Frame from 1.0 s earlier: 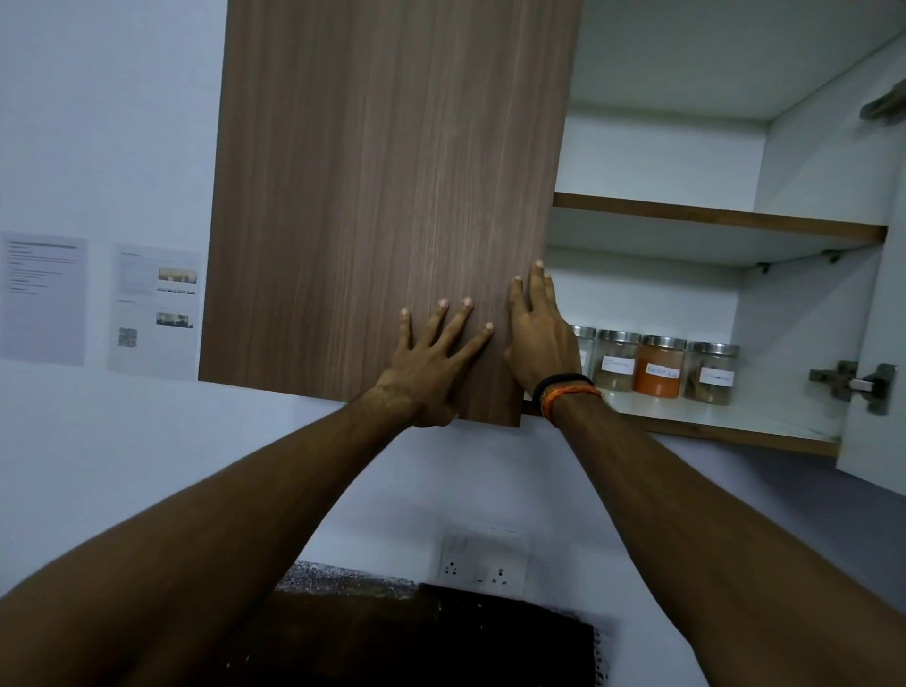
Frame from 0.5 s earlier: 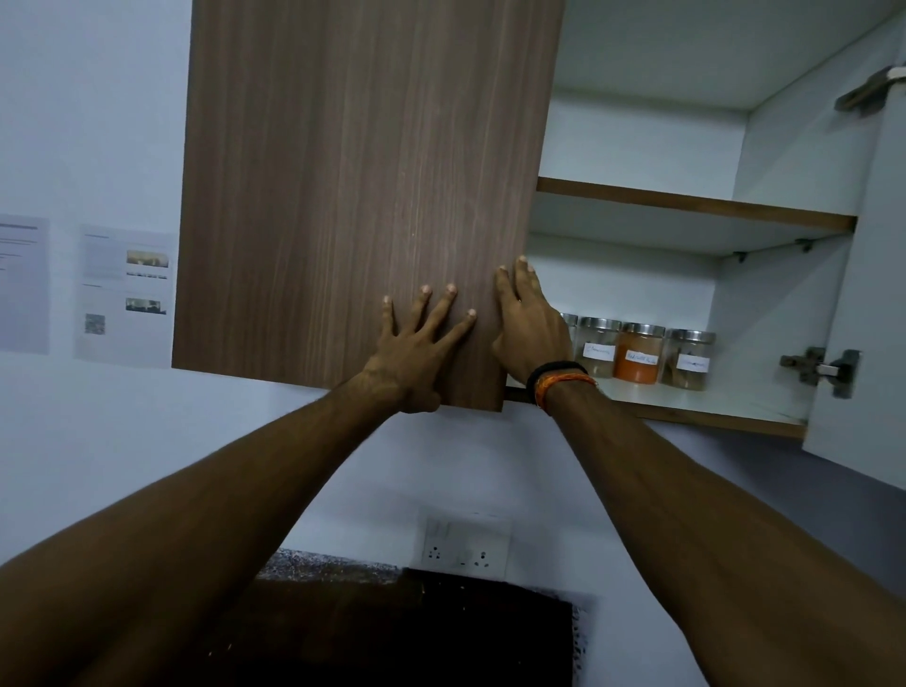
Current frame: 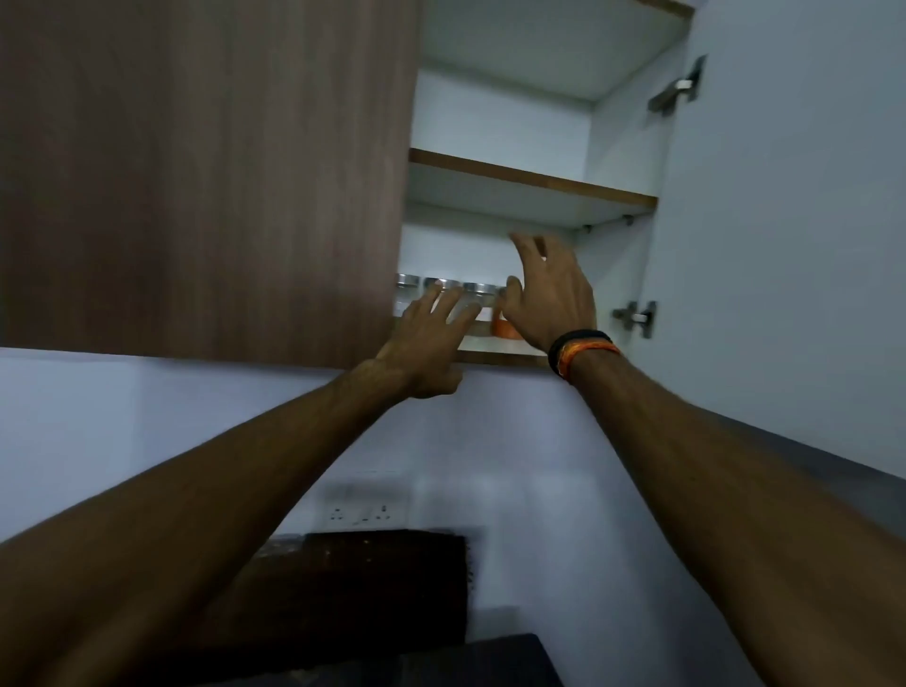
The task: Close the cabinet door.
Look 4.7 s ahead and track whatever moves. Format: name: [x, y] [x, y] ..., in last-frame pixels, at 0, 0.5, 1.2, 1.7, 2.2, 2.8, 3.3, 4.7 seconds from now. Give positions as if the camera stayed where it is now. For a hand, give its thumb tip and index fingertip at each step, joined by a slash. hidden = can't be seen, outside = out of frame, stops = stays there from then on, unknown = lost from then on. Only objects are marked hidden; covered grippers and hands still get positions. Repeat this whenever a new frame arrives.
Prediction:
wood-grain cabinet door with white inner face: [786, 212] [786, 212] [905, 162] [844, 154] [678, 111] [577, 175] [545, 203] [555, 200]
left hand: [464, 371]/[479, 297] [837, 442]/[848, 336] outside outside/[814, 321] [609, 412]/[589, 318] [429, 381]/[426, 311] [397, 378]/[401, 321] [378, 367]/[386, 306]
right hand: [516, 280]/[519, 234] outside outside outside [591, 219]/[643, 153] [422, 272]/[452, 214] [397, 295]/[414, 250] [423, 353]/[428, 310]

